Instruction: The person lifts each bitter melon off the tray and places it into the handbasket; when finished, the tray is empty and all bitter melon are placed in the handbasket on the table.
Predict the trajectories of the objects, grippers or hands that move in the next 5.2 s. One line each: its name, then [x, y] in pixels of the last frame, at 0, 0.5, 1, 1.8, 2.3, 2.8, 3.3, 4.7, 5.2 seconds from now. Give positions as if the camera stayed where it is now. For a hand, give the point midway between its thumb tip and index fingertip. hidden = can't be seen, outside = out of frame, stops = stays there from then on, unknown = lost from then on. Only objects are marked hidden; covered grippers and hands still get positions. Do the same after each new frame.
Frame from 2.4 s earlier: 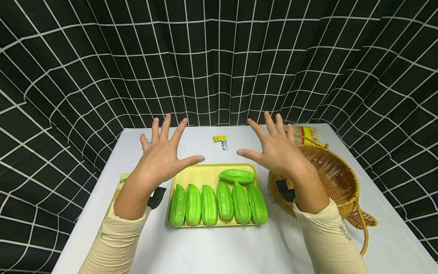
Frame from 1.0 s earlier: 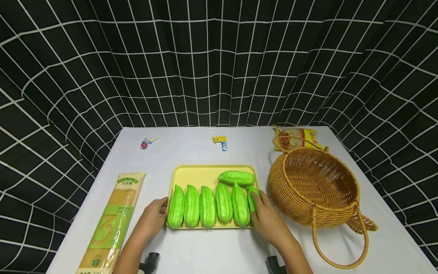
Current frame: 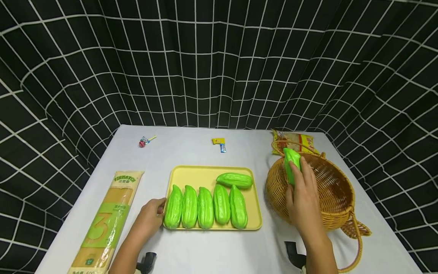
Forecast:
green bitter melon: [293, 165] [294, 171] [290, 171] [307, 186] stops
green bitter melon: [237, 208] [237, 208] [237, 208] [238, 204] [238, 205] [258, 186] [296, 168] [293, 181] hidden
right hand: [294, 175] [297, 176] [287, 181] [241, 211] [244, 212] [266, 196] [302, 180] [292, 184] [238, 204]

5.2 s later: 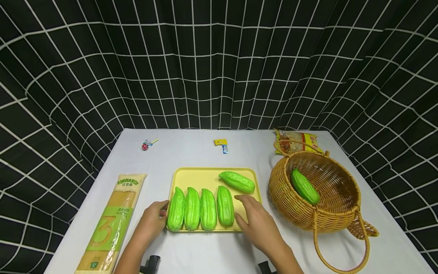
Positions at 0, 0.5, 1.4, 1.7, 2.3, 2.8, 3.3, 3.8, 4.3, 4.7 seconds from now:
green bitter melon: [225, 206] [225, 206] [233, 198] [255, 179] [301, 172] [297, 183] stops
right hand: [240, 205] [231, 213] [241, 204] [265, 191] [305, 182] [304, 187] [257, 193] [214, 214] [209, 216] [210, 215]

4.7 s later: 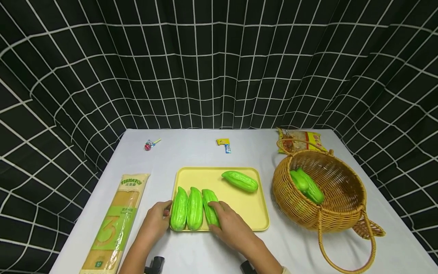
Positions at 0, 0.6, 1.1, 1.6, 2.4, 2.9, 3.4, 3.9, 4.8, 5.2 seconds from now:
green bitter melon: [211, 209] [253, 178] [312, 170] [311, 176] [330, 186] stops
green bitter melon: [195, 209] [195, 209] [195, 209] [195, 209] [195, 209] [195, 209] [195, 209] [196, 208] [294, 166] [304, 172]
right hand: [213, 214] [258, 188] [314, 178] [312, 181] [259, 187] [207, 215] [195, 216] [198, 215] [296, 178] [308, 182]

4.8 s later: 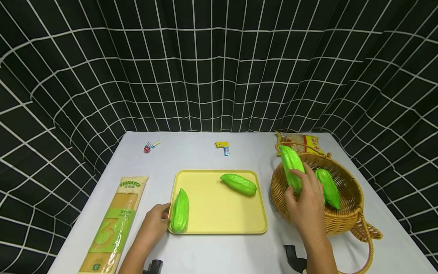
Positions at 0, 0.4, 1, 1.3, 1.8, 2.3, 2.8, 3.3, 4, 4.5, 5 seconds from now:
green bitter melon: [292, 167] [301, 173] [293, 187] stops
green bitter melon: [180, 212] [180, 212] [180, 212] [180, 212] [179, 210] [185, 208] [203, 190] [285, 164] [300, 185] stops
right hand: [294, 180] [306, 184] [275, 183] [210, 203] [178, 215] [184, 218] [205, 200] [285, 178] [300, 184] [244, 182] [246, 184]

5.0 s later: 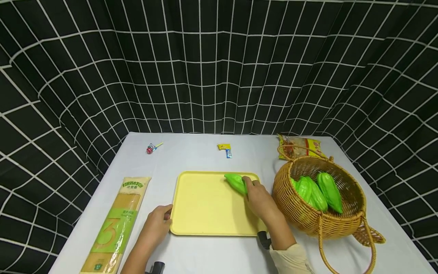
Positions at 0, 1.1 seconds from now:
green bitter melon: [239, 184] [324, 189]
right hand: [248, 186] [327, 189]

